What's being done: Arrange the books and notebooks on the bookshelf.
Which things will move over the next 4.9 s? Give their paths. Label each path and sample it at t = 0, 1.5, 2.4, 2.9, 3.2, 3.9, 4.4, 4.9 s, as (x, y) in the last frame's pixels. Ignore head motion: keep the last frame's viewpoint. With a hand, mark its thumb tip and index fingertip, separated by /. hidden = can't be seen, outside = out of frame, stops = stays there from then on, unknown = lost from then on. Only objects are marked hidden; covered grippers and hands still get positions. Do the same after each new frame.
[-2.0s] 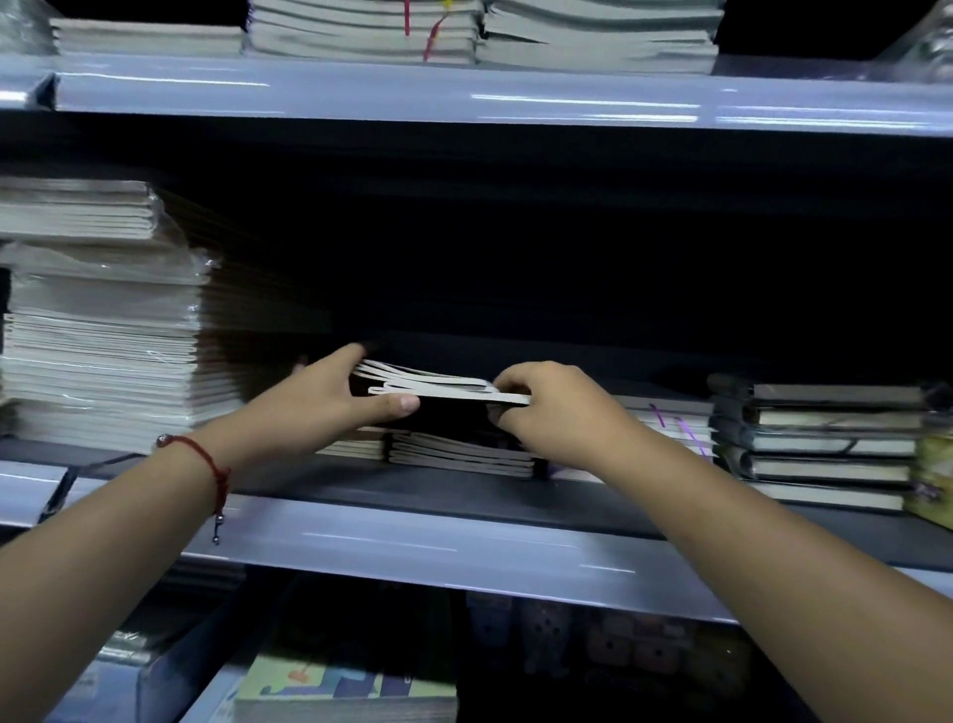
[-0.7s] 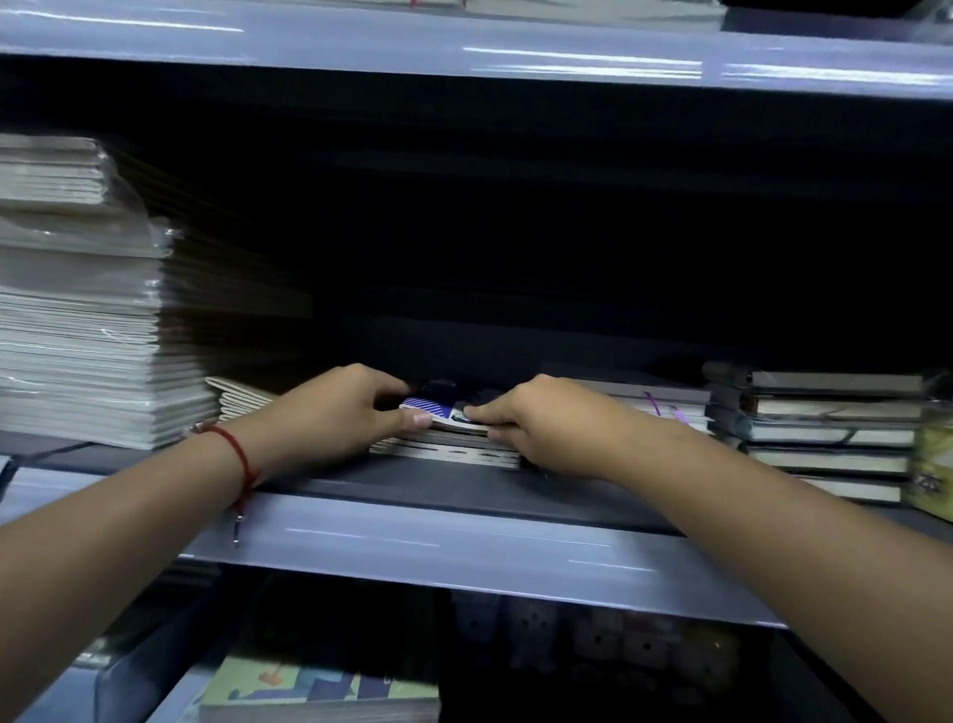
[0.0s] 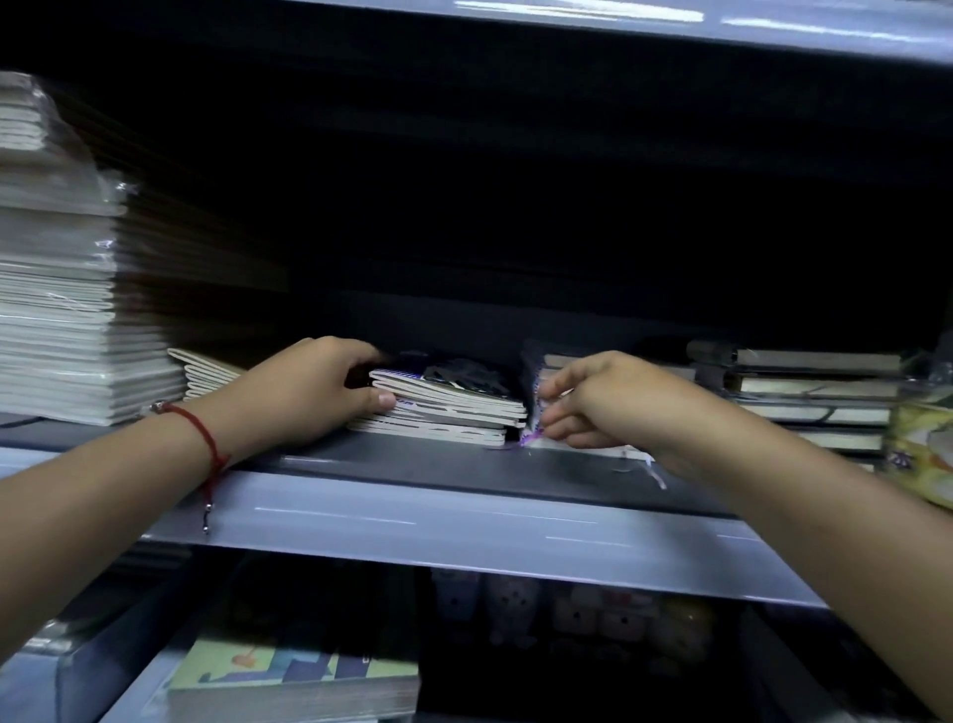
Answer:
small stack of dark-covered notebooks: (447, 397) (426, 400) (410, 390) stops
left hand: (398, 395)/(392, 361) (394, 403)/(359, 354) (116, 260)/(135, 281) unknown
right hand: (572, 400)/(542, 406) (476, 422)/(497, 403) (359, 302)/(380, 275) outside outside outside outside outside

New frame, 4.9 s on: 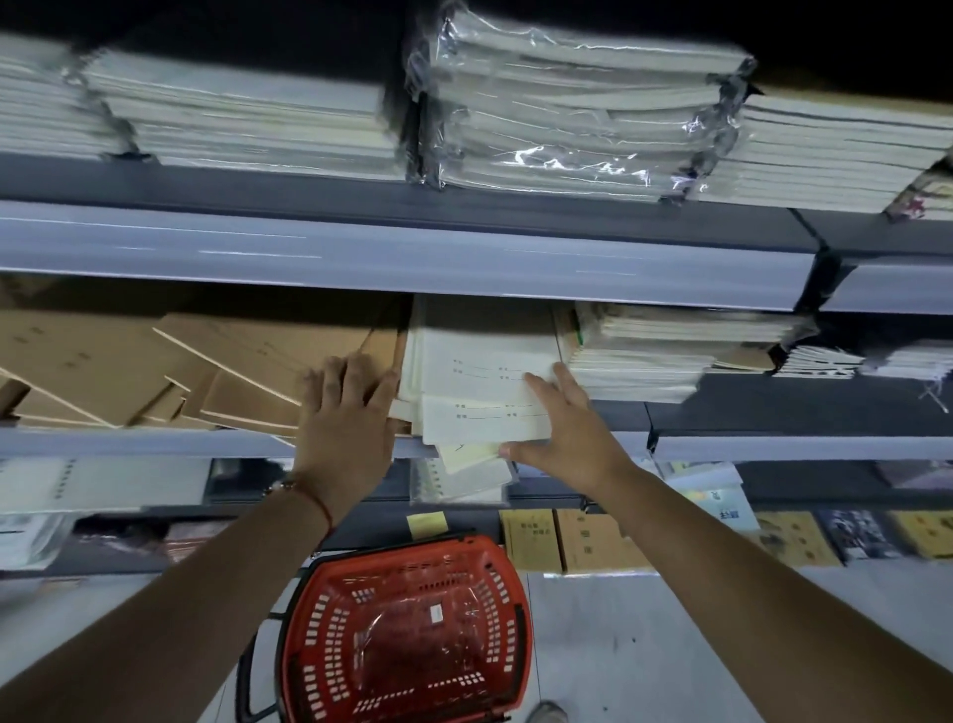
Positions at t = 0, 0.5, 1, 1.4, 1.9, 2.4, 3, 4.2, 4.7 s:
stack of white notebooks: (479, 385) (483, 387) (484, 383) (485, 379) (487, 396) (479, 384) (486, 400) (481, 371) (488, 364)
left hand: (387, 429)/(381, 376) (459, 455)/(424, 375) (478, 423)/(406, 361) (469, 430)/(423, 344) (467, 443)/(433, 372) (475, 435)/(428, 362) (486, 482)/(442, 371) (460, 427)/(433, 367) (478, 398)/(468, 348)
right hand: (499, 448)/(527, 372) (501, 444)/(519, 376) (505, 427)/(521, 361) (503, 443)/(516, 372) (527, 433)/(527, 385) (517, 411)/(519, 368) (501, 462)/(535, 403) (517, 405)/(515, 369) (524, 395)/(511, 359)

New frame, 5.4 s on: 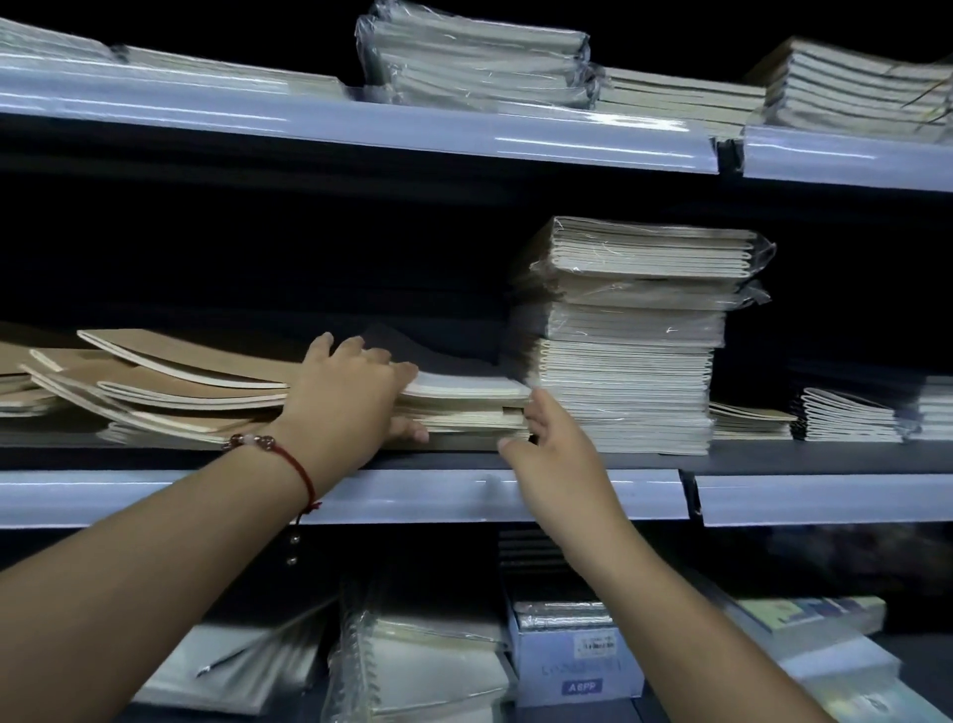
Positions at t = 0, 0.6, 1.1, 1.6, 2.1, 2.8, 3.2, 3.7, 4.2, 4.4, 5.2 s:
stack of white notebooks: (462, 397) (443, 399) (435, 396) (426, 390) (427, 385) (431, 391) (431, 392) (441, 400) (438, 404) (441, 403) (430, 405)
left hand: (436, 431)/(416, 364) (409, 399)/(371, 340) (344, 404)/(326, 359) (409, 442)/(376, 407) (401, 399)/(394, 416) (388, 412)/(346, 381) (409, 424)/(393, 391) (403, 382)/(397, 355) (405, 411)/(387, 367) (408, 411)/(385, 338) (400, 411)/(382, 366)
right hand: (505, 435)/(518, 380) (495, 427)/(521, 380) (494, 419)/(510, 378) (462, 403)/(451, 372) (448, 419)/(450, 376) (481, 399)/(453, 383) (482, 391)/(455, 366) (484, 386)/(467, 380) (487, 413)/(457, 364) (478, 405)/(459, 370) (473, 395)/(454, 365)

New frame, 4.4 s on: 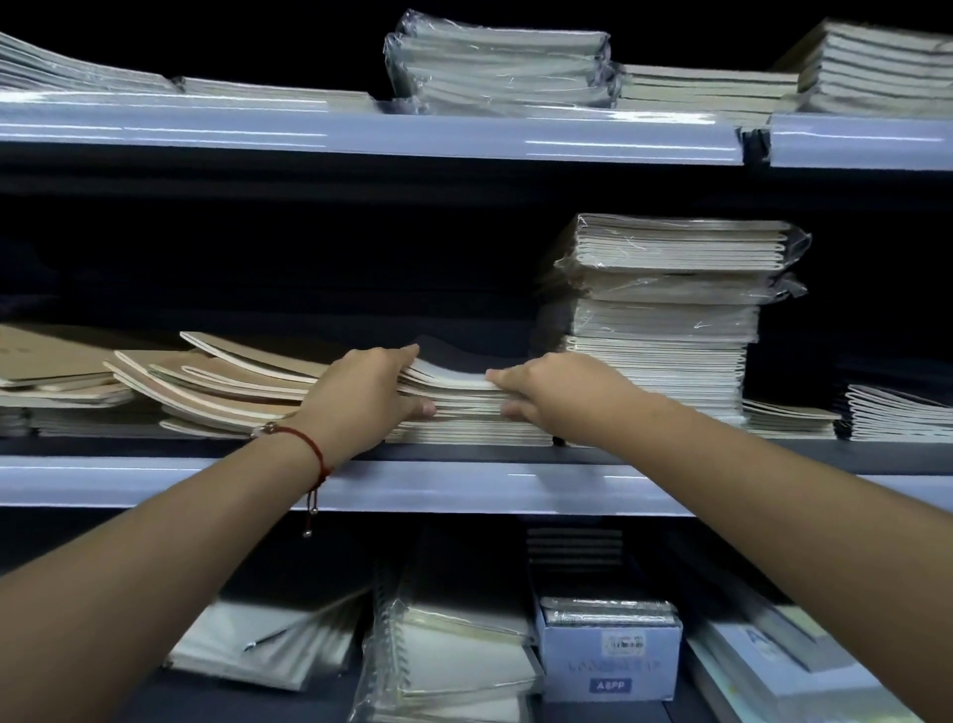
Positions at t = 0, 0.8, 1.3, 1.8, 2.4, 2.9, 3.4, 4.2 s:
stack of white notebooks: (466, 398) (456, 401) (444, 408) stops
stack of brown kraft notebooks: (238, 388) (238, 388) (238, 388) (232, 387) (233, 394) (218, 397) (218, 407) (255, 402)
left hand: (435, 406)/(413, 337) (427, 407)/(411, 363) (379, 415)/(371, 331) (231, 433)/(201, 387) (271, 418)/(222, 384) (217, 426)/(212, 359) (225, 430)/(209, 361) (250, 418)/(208, 366)
right hand: (502, 401)/(484, 367) (497, 391)/(480, 363) (432, 419)/(438, 356) (317, 429)/(317, 365) (285, 420)/(369, 349) (317, 432)/(351, 373) (318, 428)/(346, 374) (342, 417)/(353, 375)

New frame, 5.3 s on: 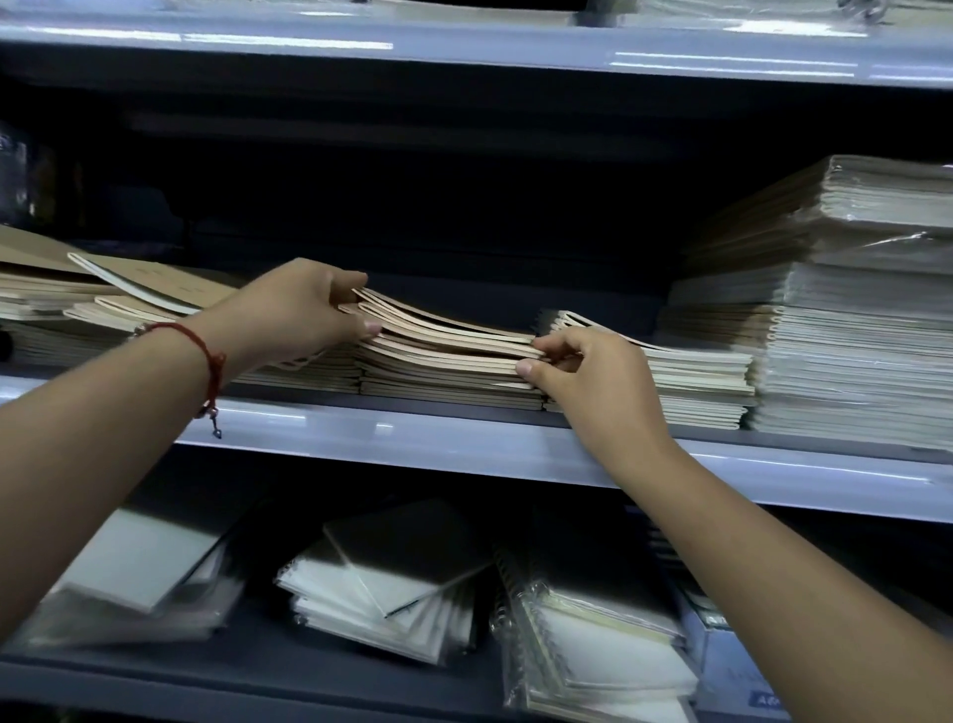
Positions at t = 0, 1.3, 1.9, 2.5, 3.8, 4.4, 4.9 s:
left hand: (388, 326)/(365, 274) (414, 326)/(374, 285) (380, 324)/(375, 287) (383, 316)/(393, 292) (426, 339)/(344, 274) (413, 327)/(370, 276) (409, 346)/(374, 283)
right hand: (521, 359)/(532, 347) (554, 354)/(544, 356) (516, 381)/(535, 384) (527, 377)/(537, 381) (490, 321)/(495, 347) (507, 349)/(494, 314) (515, 344)/(494, 311)

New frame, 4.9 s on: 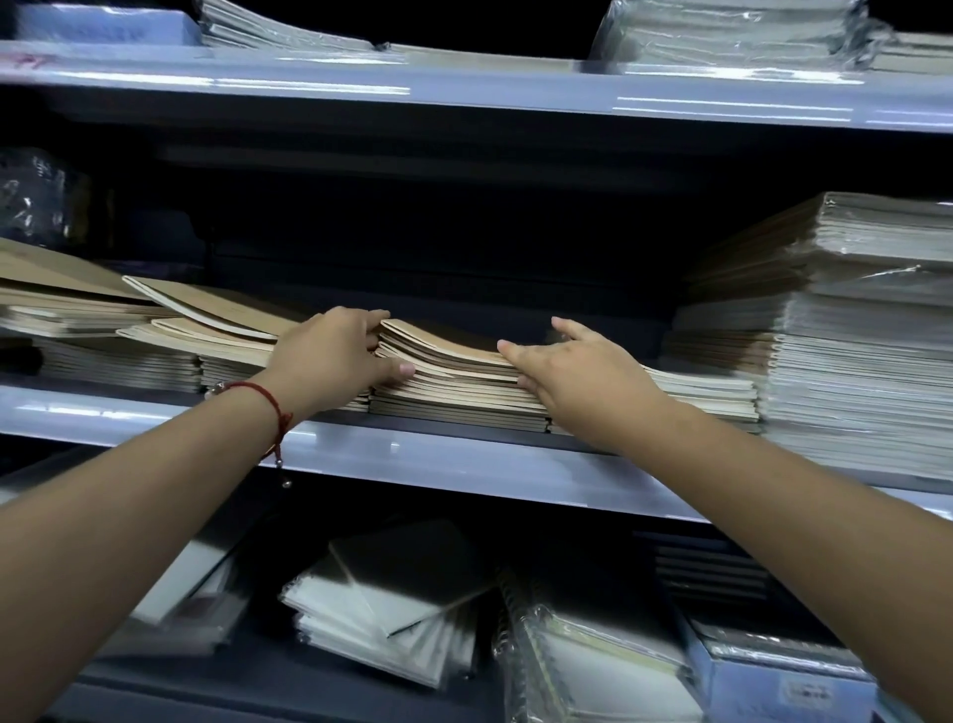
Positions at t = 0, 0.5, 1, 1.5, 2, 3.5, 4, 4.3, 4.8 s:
stack of brown kraft notebooks: (216, 329) (216, 329) (216, 329) (216, 329) (216, 329) (271, 343) (282, 349) (295, 356) (295, 356)
left hand: (418, 367)/(385, 306) (409, 325)/(408, 305) (420, 372)/(405, 313) (433, 390)/(413, 306) (424, 360)/(404, 316) (207, 339)/(213, 283) (230, 339)/(227, 291) (246, 333)/(238, 300) (229, 324)/(213, 279)
right hand: (520, 367)/(501, 335) (524, 354)/(509, 345) (517, 371)/(515, 359) (508, 413)/(516, 354) (514, 367)/(514, 344) (281, 343)/(342, 289) (308, 344)/(322, 313) (317, 339)/(323, 313) (337, 334)/(331, 328)

